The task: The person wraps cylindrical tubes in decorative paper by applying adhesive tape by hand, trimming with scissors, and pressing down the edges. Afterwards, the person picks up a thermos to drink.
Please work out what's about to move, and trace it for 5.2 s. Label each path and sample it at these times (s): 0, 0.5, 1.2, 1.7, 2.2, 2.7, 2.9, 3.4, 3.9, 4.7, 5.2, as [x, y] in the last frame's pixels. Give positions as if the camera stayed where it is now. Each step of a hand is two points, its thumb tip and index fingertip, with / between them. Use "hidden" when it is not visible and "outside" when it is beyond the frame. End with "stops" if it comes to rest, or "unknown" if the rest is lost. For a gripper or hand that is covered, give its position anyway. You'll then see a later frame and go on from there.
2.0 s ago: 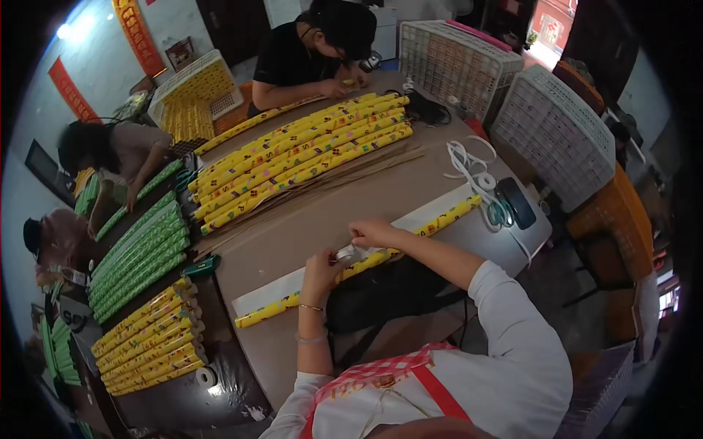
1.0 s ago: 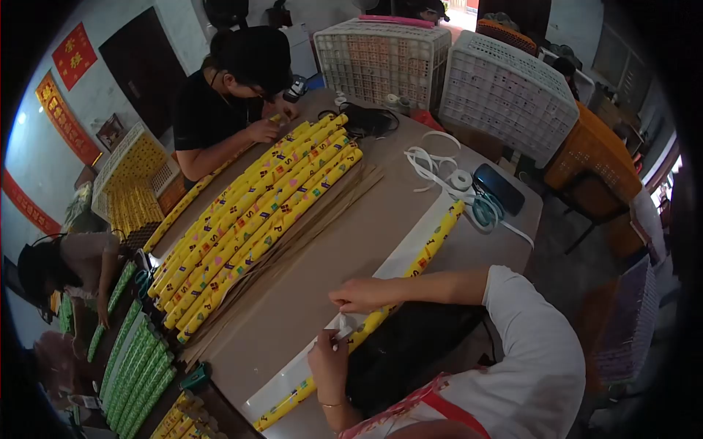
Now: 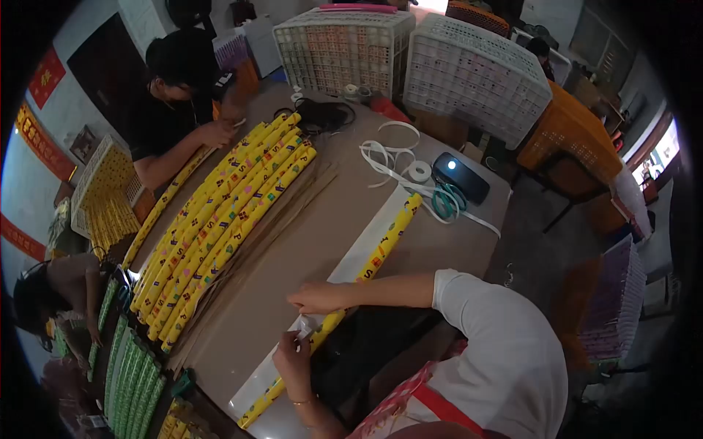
small white tape roll: [298, 331] [297, 331] [305, 321] [303, 325] [301, 324] [295, 325] [301, 322] [310, 314] [311, 301] [303, 302] [300, 313]
left hand: [303, 336]/[296, 334] [305, 335]/[296, 335] [308, 331]/[300, 329] [308, 335]/[299, 333] [301, 335]/[291, 333] [297, 337]/[288, 330] [300, 335]/[293, 327] [301, 342]/[291, 332] [316, 337]/[302, 328] [320, 339]/[303, 326] [322, 336]/[303, 330]
right hand: [301, 312]/[300, 306] [301, 311]/[300, 304] [303, 305]/[304, 298] [301, 302]/[307, 300] [300, 308]/[302, 304] [316, 313]/[300, 308] [313, 324]/[293, 316] [314, 310]/[307, 310] [312, 311]/[312, 309] [303, 309]/[305, 307] [303, 320]/[299, 316]

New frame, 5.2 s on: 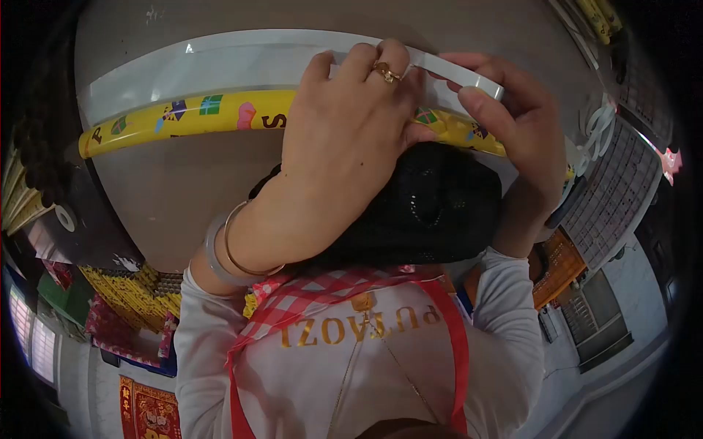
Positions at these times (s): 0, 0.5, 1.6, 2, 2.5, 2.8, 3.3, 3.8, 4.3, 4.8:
small white tape roll: [476, 83] [470, 108] [360, 58] [363, 70] [376, 89] [366, 77] [371, 82] [409, 111] [402, 93] [367, 63]
left hand: [418, 133]/[406, 80] [428, 126]/[458, 87] [341, 65]/[346, 37] [339, 80]/[344, 51] [338, 96]/[358, 71] [332, 88]/[349, 60] [337, 87]/[357, 60] [373, 102]/[407, 86] [364, 91]/[393, 65] [338, 69]/[345, 40]
right hand: [464, 97]/[452, 72] [452, 117]/[456, 74] [444, 84]/[443, 65] [433, 62]/[444, 56] [429, 61]/[441, 57] stops

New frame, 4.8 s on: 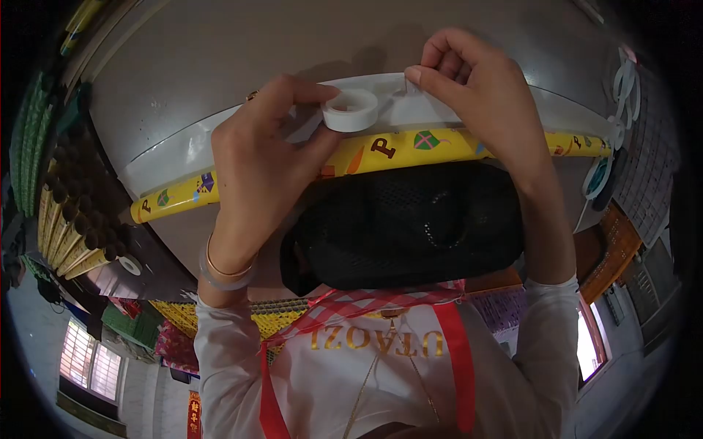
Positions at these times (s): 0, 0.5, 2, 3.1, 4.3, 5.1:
small white tape roll: [350, 110] [344, 105] [387, 149] [335, 98] [323, 94] [396, 85]
left hand: [326, 123]/[321, 96] [315, 119]/[320, 91] [352, 144]/[369, 119] [309, 108]/[311, 80] [300, 99]/[305, 74] [392, 105]/[375, 76]
right hand: [414, 77]/[430, 71] [419, 91]/[427, 82] [417, 77]/[425, 73] [418, 89]/[428, 79] stops

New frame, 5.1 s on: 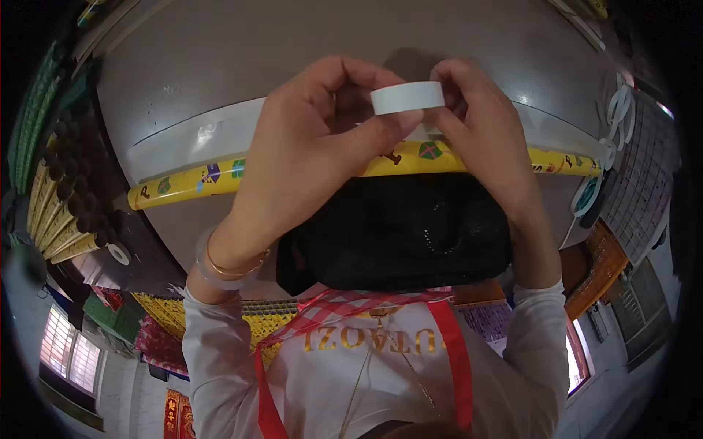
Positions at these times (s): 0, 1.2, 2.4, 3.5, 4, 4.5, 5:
small white tape roll: [406, 98] [481, 122] [523, 123] [513, 113] [512, 113] [509, 112] [520, 107]
left hand: [405, 115]/[390, 87] [390, 119]/[394, 98] [428, 171]/[437, 113] [418, 164]/[427, 114] [434, 170]/[437, 102] [458, 176]/[448, 107] [485, 172]/[455, 135]
right hand: [429, 101]/[437, 88] [482, 141]/[490, 116] [499, 121]/[525, 126] [490, 106]/[510, 109] [489, 104]/[508, 105] [494, 105]/[511, 106] [500, 98]/[517, 100]

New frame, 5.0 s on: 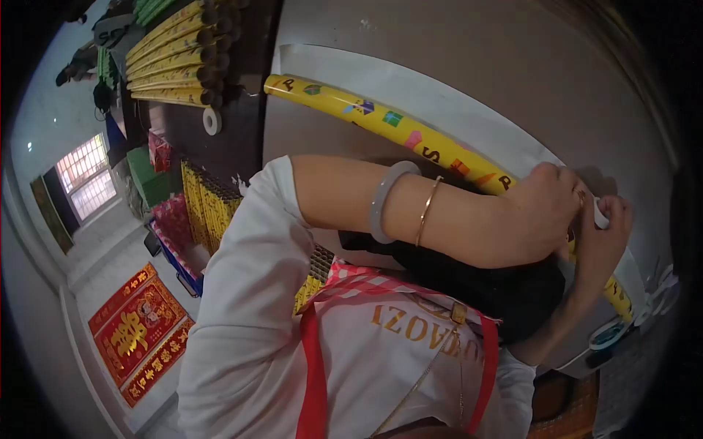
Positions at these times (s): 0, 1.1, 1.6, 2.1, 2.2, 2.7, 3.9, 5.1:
small white tape roll: [601, 213] [603, 214] [603, 216] [602, 215] [602, 214] [598, 213] [618, 257] [625, 272]
tube with yellow patterned wrapping paper: [512, 189] [512, 189] [512, 189] [512, 189] [512, 189] [512, 189] [521, 210] [513, 204]
left hand: [553, 243]/[547, 203] [404, 69]/[376, 51] [359, 55]/[346, 41] [450, 91]/[427, 67] [446, 90]/[424, 66] [480, 96]/[477, 73] [548, 193]/[577, 188] [570, 178]/[605, 232]
right hand: [591, 197]/[601, 206] [593, 197]/[603, 210] [593, 198]/[604, 211] [593, 200]/[602, 207] [591, 199]/[601, 206] [588, 200]/[598, 207] [607, 243]/[614, 251] [622, 259]/[627, 267]

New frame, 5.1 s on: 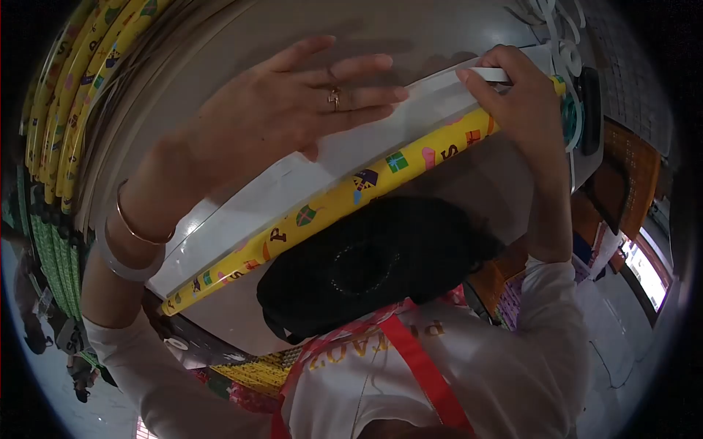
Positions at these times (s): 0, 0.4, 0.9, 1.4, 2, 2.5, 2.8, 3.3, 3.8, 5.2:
small white tape roll: [488, 76] [503, 82] [494, 82] [473, 92] [514, 90] [554, 74] [543, 70] [536, 69] [529, 68] [564, 67]
tube with yellow patterned wrapping paper: [311, 214] [321, 220] [322, 222] [324, 228] [329, 219] [324, 223] [322, 219] [326, 217] [349, 217] [396, 201]
left hand: [307, 139]/[391, 110] [314, 145]/[406, 117] [317, 151]/[399, 116] [369, 126]/[417, 108] [382, 110]/[421, 101] [382, 112]/[420, 102] [378, 111]/[420, 97] [375, 108]/[422, 96] [401, 97]/[439, 91] [470, 61]/[502, 61]
right hand: [464, 76]/[485, 68] [479, 80]/[498, 70] [476, 79]/[496, 75] [456, 91]/[476, 86] [493, 94]/[508, 84] [535, 76]/[542, 75] [525, 68]/[538, 66] [518, 63]/[535, 61] [514, 63]/[528, 63] [551, 61]/[557, 62]

